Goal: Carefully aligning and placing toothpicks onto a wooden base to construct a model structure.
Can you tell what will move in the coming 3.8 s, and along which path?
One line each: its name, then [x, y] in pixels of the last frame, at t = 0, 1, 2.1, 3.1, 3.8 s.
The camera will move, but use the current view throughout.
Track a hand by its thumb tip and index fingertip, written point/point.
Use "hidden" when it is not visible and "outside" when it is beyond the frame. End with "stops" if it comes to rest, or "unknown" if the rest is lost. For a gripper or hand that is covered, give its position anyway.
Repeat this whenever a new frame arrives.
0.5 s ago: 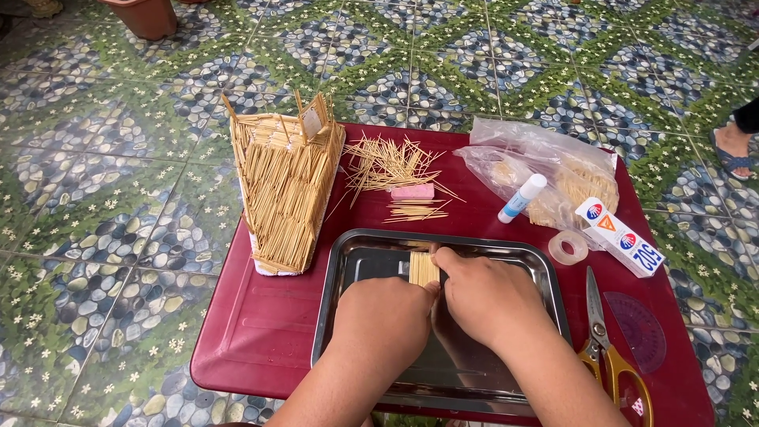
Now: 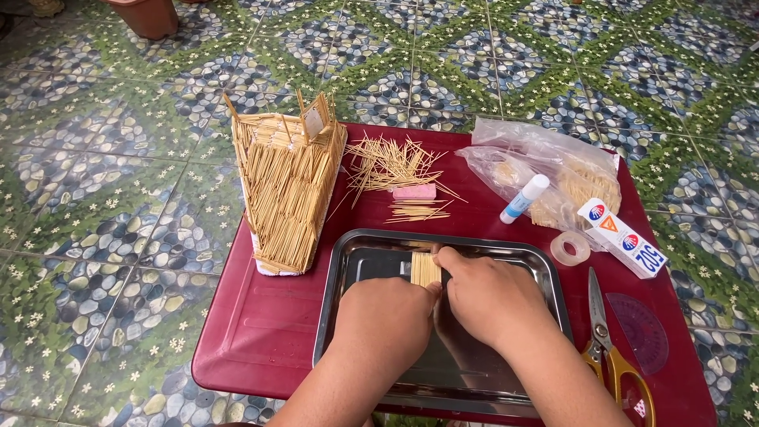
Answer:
left hand: [426, 298]/[430, 302] [413, 309]/[428, 310] [425, 300]/[428, 308] [422, 304]/[425, 313] [418, 307]/[426, 311]

